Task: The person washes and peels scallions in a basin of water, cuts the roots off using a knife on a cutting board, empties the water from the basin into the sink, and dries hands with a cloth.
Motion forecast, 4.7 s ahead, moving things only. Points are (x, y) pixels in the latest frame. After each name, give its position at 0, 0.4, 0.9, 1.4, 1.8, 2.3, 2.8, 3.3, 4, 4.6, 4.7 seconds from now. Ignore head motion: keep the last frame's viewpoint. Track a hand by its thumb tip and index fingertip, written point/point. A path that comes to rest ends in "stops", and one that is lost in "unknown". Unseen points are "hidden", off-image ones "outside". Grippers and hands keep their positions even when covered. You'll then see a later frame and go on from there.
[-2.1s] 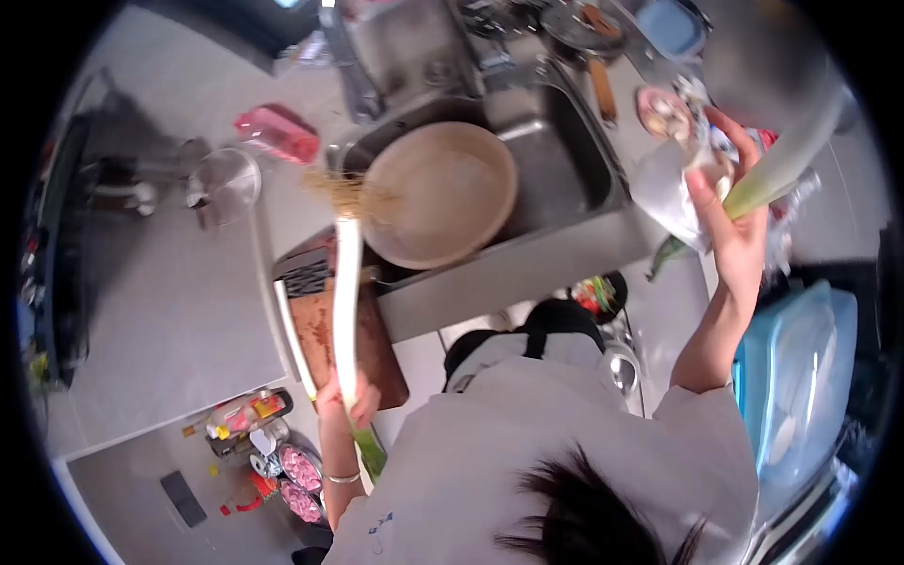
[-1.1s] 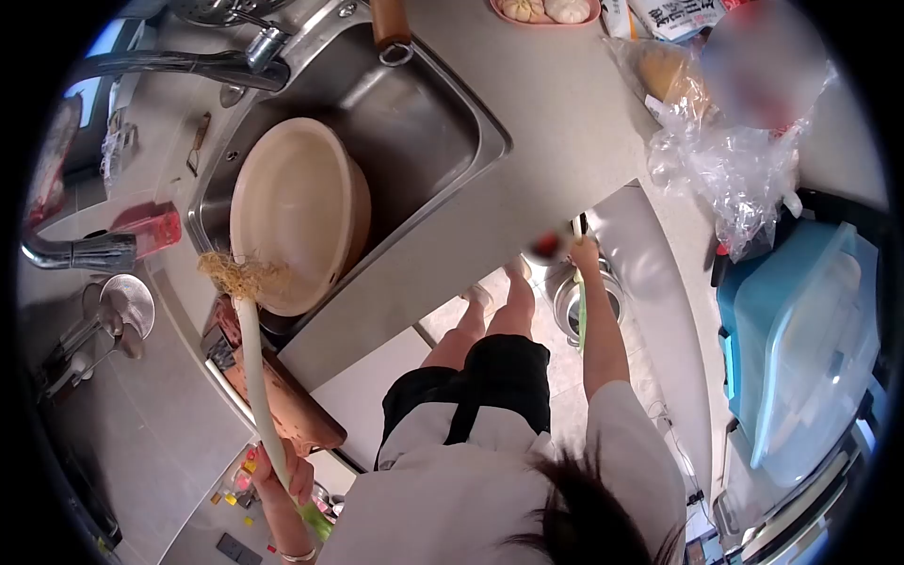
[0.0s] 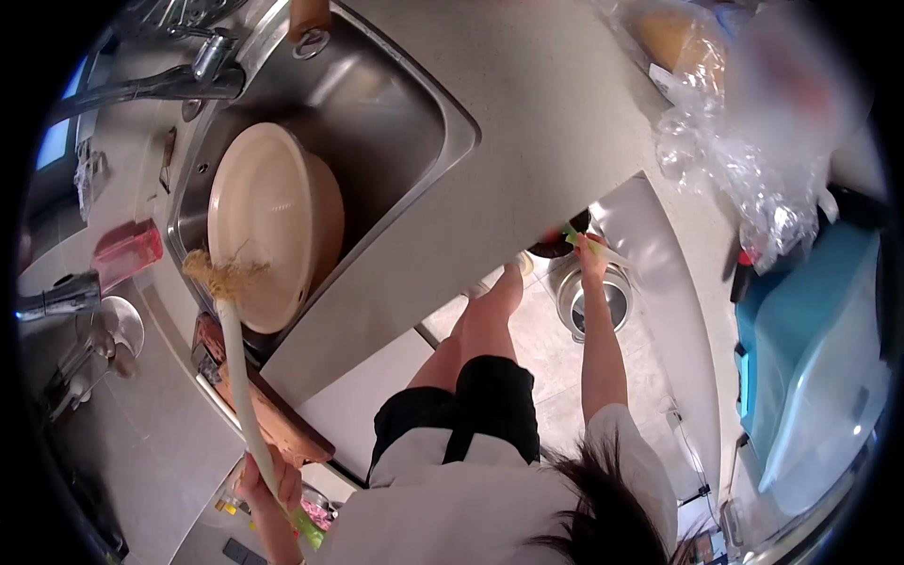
whole scallion with green leaves: (250, 431) (237, 420) (238, 401) (240, 430) (234, 450) (228, 459) (268, 484) (265, 469) (251, 449) (255, 439) (259, 435)
cleaver with wooden handle: (208, 360) (208, 360) (208, 360) (208, 360) (208, 360) (208, 360) (204, 365) (190, 351) (154, 315) (213, 380) (213, 379)
scallion root end: (223, 275) (205, 300) (204, 285) (192, 302) (139, 360) (136, 431) (172, 463) (180, 447) (175, 428) (172, 413) (176, 407)
left hand: (239, 454)/(273, 474) (239, 449)/(268, 459) (248, 427)/(272, 426) (234, 448)/(265, 459) (223, 461)/(253, 468) (234, 469)/(234, 467) (272, 487)/(270, 489) (267, 473)/(273, 476) (251, 454)/(261, 456) (252, 442)/(267, 450) (256, 440)/(272, 446)
right hand: (578, 232)/(581, 232) (557, 224)/(564, 226) (551, 219)/(558, 221) (559, 230)/(566, 227) (589, 231)/(593, 225) (260, 369)/(252, 362) (232, 379)/(206, 379) (202, 357)/(181, 357) (190, 351)/(176, 336) (219, 395)/(218, 385) (221, 395)/(220, 385)

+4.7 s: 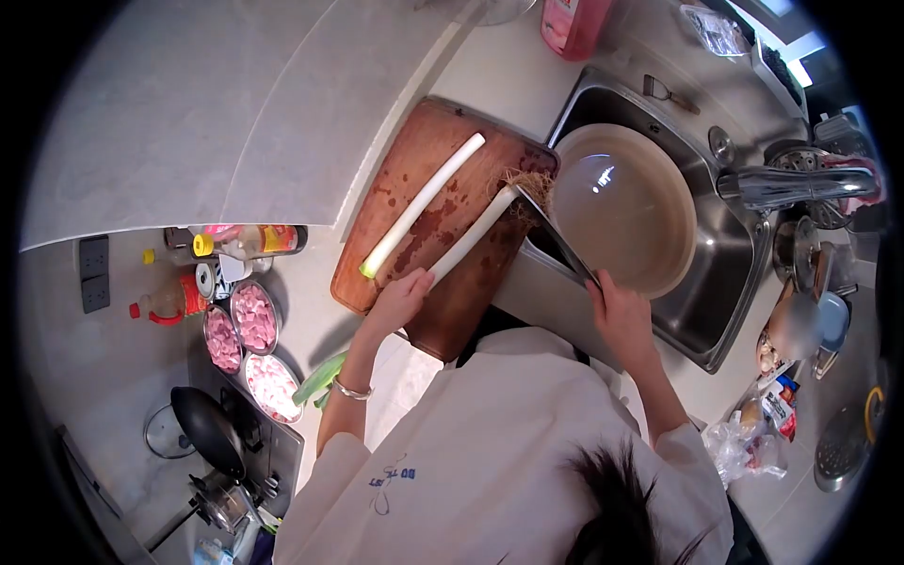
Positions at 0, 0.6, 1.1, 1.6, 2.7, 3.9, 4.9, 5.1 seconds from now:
whole scallion with green leaves: (434, 274) (428, 265) (425, 264) (412, 280) (387, 306) (530, 297) (612, 333) (613, 337)
cleaver with wooden handle: (551, 230) (546, 219) (534, 208) (572, 165) (486, 101) (501, 108) stops
scallion root end: (525, 184) (524, 186) (518, 180) (518, 180) (518, 180) (709, 410) hidden hidden
left hand: (429, 275)/(423, 295) (422, 268)/(413, 286) (422, 261)/(416, 285) (406, 284)/(402, 298) (393, 317)/(372, 312) (502, 307)/(496, 332) (608, 329)/(584, 351) (611, 334)/(586, 354)
right hand: (592, 286)/(600, 281) (594, 268)/(606, 267) (581, 251)/(594, 256) (602, 238)/(604, 228) (509, 157)/(509, 132) (728, 407)/(728, 394) (703, 401)/(706, 397) (702, 365)/(709, 358)

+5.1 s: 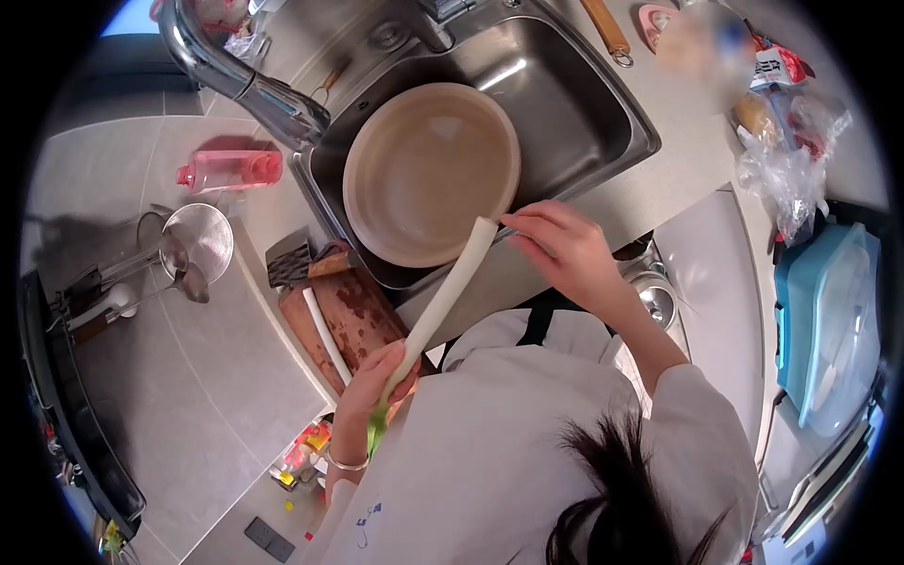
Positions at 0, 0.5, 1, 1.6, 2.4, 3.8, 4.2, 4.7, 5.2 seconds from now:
whole scallion with green leaves: (421, 333) (421, 341) (428, 332) (415, 316) (350, 287) (388, 196) (379, 194) (387, 220) (385, 246)
left hand: (401, 344)/(414, 369) (403, 349)/(411, 372) (403, 346)/(416, 367) (390, 329)/(406, 354) (340, 230)/(367, 251) (378, 140)/(380, 149) (354, 173)/(386, 187) (397, 238)/(382, 223) (394, 272)/(374, 266)
right hand: (521, 239)/(517, 225) (508, 249)/(508, 239) (619, 225)/(621, 222) (692, 239)/(690, 233) outside (386, 160)/(375, 179) (382, 151)/(372, 178) (378, 147)/(389, 158) (382, 157)/(396, 166)

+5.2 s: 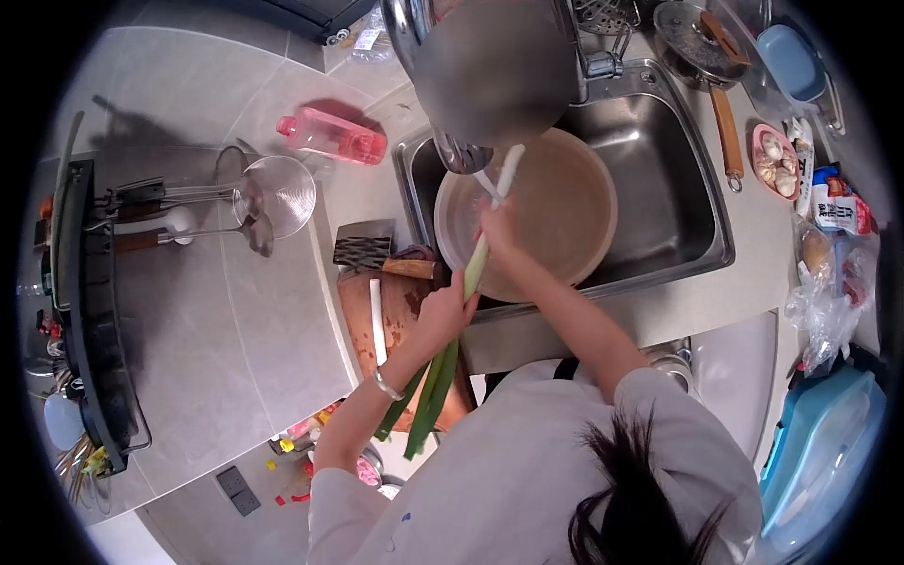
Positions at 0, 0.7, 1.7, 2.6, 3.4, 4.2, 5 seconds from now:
whole scallion with green leaves: (473, 271) (457, 324) (460, 328) (370, 381) stops
beige plastic basin: (527, 215) (527, 215) (527, 215) (527, 215) (526, 212) (534, 215) (568, 206)
left hand: (477, 299)/(459, 287) (460, 341)/(459, 343) (454, 353)/(442, 342) (379, 405)/(363, 400) (392, 378)/(373, 365) (481, 270)/(483, 274) (536, 289)/(546, 283)
right hand: (492, 184)/(501, 196) (511, 168)/(502, 189) (547, 136)/(546, 149) (610, 104)/(615, 95) (602, 185)/(612, 162) (589, 149)/(606, 140) (568, 71)/(564, 68)

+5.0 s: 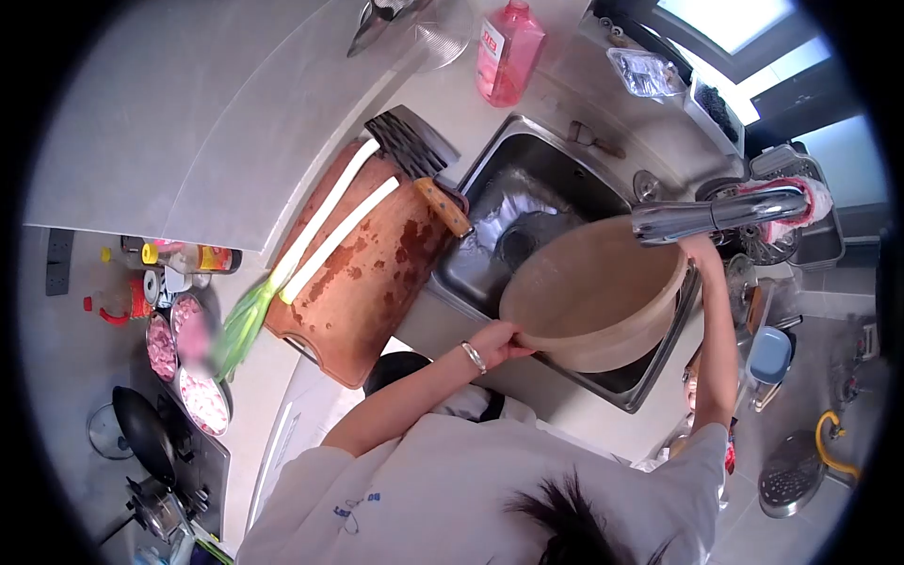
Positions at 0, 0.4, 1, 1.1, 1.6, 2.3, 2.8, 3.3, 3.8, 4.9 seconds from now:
beige plastic basin: (595, 294) (633, 307) (596, 275) (577, 263) (596, 283) (592, 276) (546, 257) (537, 250) stops
white cloth with pink trim: (801, 206) (801, 206) (801, 206) (801, 206) (801, 206) (801, 206) (801, 206) (801, 206) (801, 206) (613, 342)
left hand: (526, 323)/(531, 324) (550, 342)/(552, 348) (517, 304)/(522, 306) (504, 287)/(505, 285) (510, 308)/(516, 312) (507, 305)/(510, 310) (488, 278)/(469, 268) (487, 277)/(463, 249) (557, 299)/(563, 275) (610, 336)/(641, 346)
right hand: (675, 227)/(671, 221) (694, 196)/(688, 185) (697, 234)/(691, 232) (678, 251)/(671, 246) (688, 230)/(684, 230) (691, 219)/(690, 215) (623, 284)/(622, 276) (613, 285)/(614, 278) (613, 291)/(618, 280) (625, 348)/(636, 323)

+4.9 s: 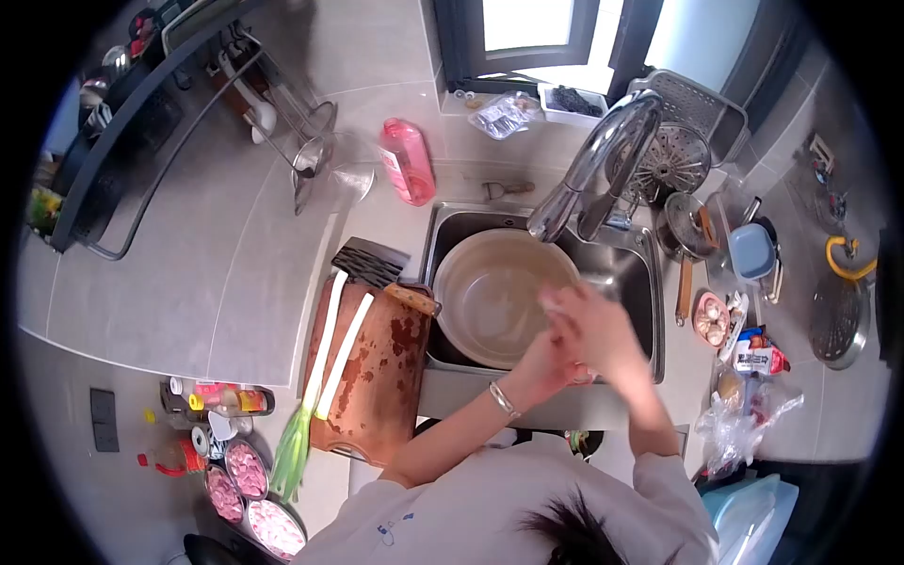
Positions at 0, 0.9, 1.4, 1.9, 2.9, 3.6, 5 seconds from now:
white cloth with pink trim: (565, 322) (507, 347) (513, 340) (539, 336) (545, 355) (531, 311) (621, 124)
left hand: (553, 317)/(586, 310) (486, 323)/(515, 309) (492, 323)/(517, 316) (544, 337)/(543, 325) (554, 382)/(559, 372) (573, 357)/(558, 332) (594, 105)/(590, 123)
right hand: (560, 316)/(559, 294) (526, 318)/(503, 305) (517, 346)/(503, 341) (595, 325)/(564, 305) (547, 327)/(534, 335) (569, 301)/(539, 295) (674, 160)/(667, 149)

